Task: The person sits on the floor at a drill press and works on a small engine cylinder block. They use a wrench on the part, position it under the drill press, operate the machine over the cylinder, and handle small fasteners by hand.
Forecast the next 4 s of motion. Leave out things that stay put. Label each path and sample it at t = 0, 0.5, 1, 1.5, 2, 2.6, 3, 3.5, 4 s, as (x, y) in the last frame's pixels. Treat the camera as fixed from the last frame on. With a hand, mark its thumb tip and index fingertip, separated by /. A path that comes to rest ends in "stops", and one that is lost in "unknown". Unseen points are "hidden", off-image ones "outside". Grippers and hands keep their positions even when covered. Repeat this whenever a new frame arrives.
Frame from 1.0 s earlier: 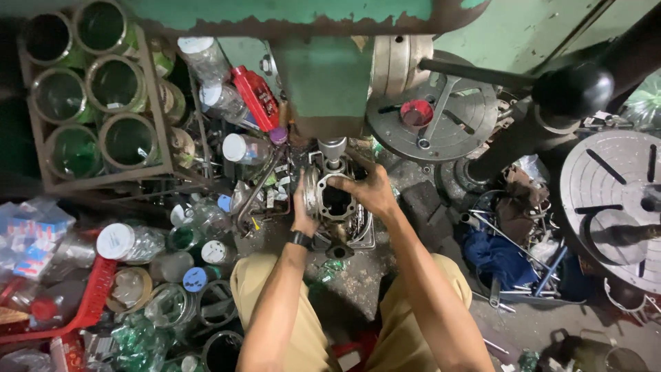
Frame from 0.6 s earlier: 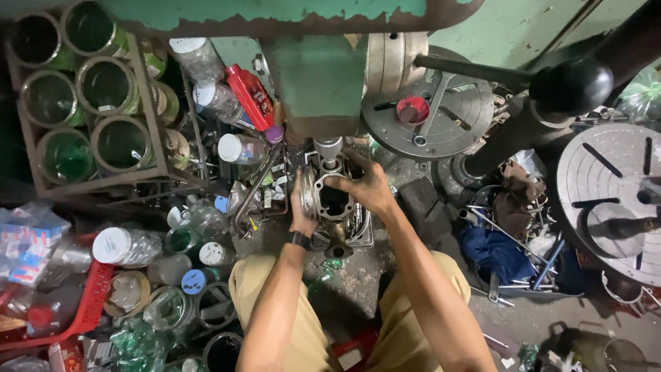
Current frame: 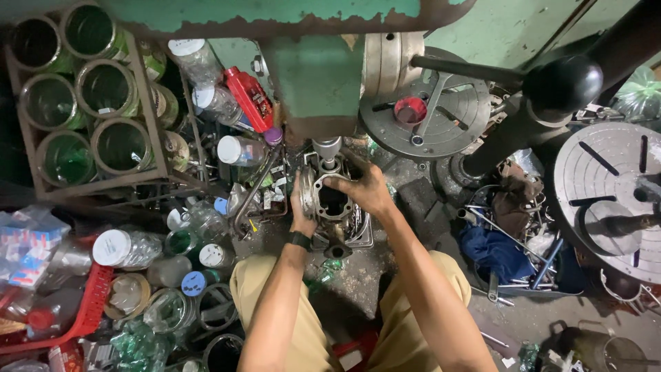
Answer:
cylindrical metal tool bit: (328, 162) (328, 162) (328, 162) (328, 162) (328, 162) (318, 209) (312, 234) (306, 262) (339, 283)
left hand: (296, 175)/(314, 168) (295, 172)/(314, 171) (297, 173)/(313, 175) (234, 40)/(231, 14) (262, 116)/(240, 88) (349, 135)/(341, 125) (350, 141)/(340, 126) (317, 267)/(308, 253) (350, 304)/(346, 286)
right hand: (328, 184)/(342, 147) (327, 182)/(338, 151) (329, 182)/(338, 152) (328, 180)/(335, 152) (327, 184)/(333, 154) (328, 180)/(336, 158) (327, 183)/(334, 161) (374, 208)/(383, 182) (342, 292)/(334, 279)

